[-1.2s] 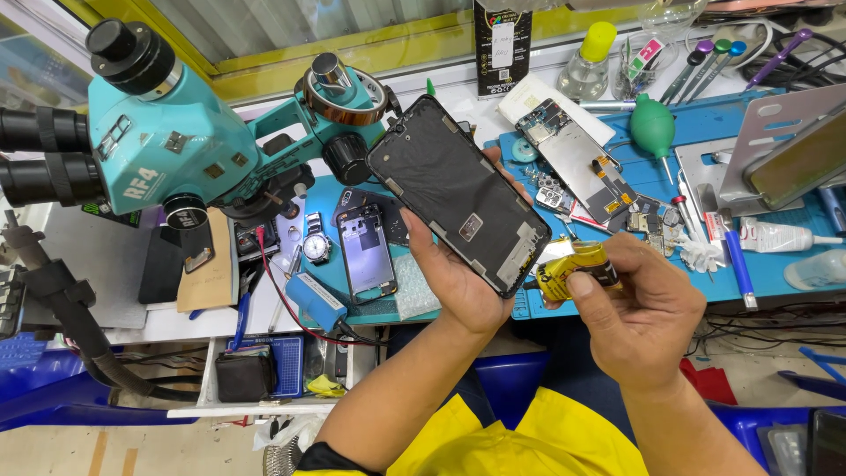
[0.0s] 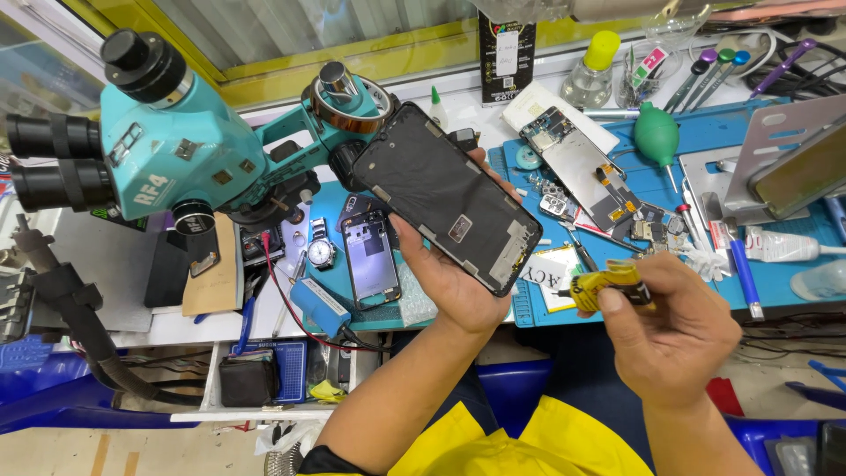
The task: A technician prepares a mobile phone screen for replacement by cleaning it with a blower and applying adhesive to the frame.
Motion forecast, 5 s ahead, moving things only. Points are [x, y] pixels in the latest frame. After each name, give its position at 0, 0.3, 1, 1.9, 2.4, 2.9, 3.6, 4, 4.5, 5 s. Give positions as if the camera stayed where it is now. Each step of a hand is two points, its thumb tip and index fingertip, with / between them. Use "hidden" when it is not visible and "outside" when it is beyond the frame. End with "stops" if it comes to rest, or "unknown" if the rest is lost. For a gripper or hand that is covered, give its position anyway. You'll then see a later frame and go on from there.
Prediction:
black phone screen assembly: [447, 198] [410, 212] [480, 224] [403, 222] [442, 238] [461, 253] [465, 255] [466, 254] [484, 280] [465, 287]
yellow adhesive tube: [611, 286] [635, 284] [636, 260] [489, 230] [524, 264] [545, 285] [549, 288] [551, 289] [547, 318] [527, 324]
small adhesive tube cap: hidden hidden hidden hidden [552, 229] [578, 239] [580, 243] [584, 246] [562, 286] [544, 293]
left hand: [397, 220]/[461, 155] [388, 261]/[395, 169] [420, 217]/[514, 187] [348, 228]/[446, 184] [377, 236]/[498, 222] [399, 241]/[527, 245] [404, 240]/[527, 242] [403, 239]/[528, 246] [440, 256]/[532, 253] [420, 267]/[509, 282]
right hand: [609, 289]/[626, 268] [632, 284]/[646, 279] [629, 259]/[649, 257] [578, 236]/[575, 229] [571, 218]/[573, 208] [599, 237]/[587, 226] [602, 241]/[589, 230] [602, 243]/[589, 236] [574, 284]/[561, 282] [551, 275]/[542, 307]

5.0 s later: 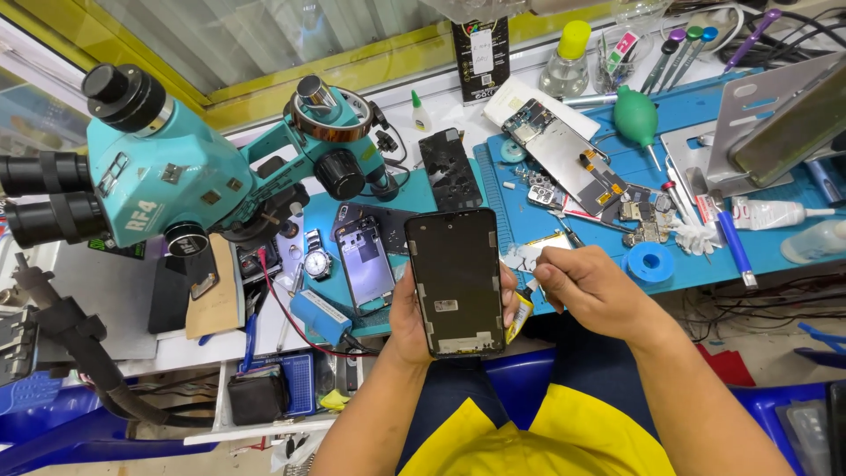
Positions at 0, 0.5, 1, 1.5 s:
black phone screen assembly: [456, 283] [472, 282] [479, 271] [444, 214]
yellow adhesive tube: [520, 313] [544, 306] [565, 283] [653, 184]
small adhesive tube cap: [535, 282] [565, 273] [593, 265] [675, 205]
left hand: [410, 267]/[498, 273] [428, 266]/[515, 271] [432, 250]/[521, 243] [398, 222]/[455, 175]
right hand: [541, 263]/[535, 296] [566, 256]/[530, 250] [610, 255]/[590, 259] [661, 207]/[680, 199]

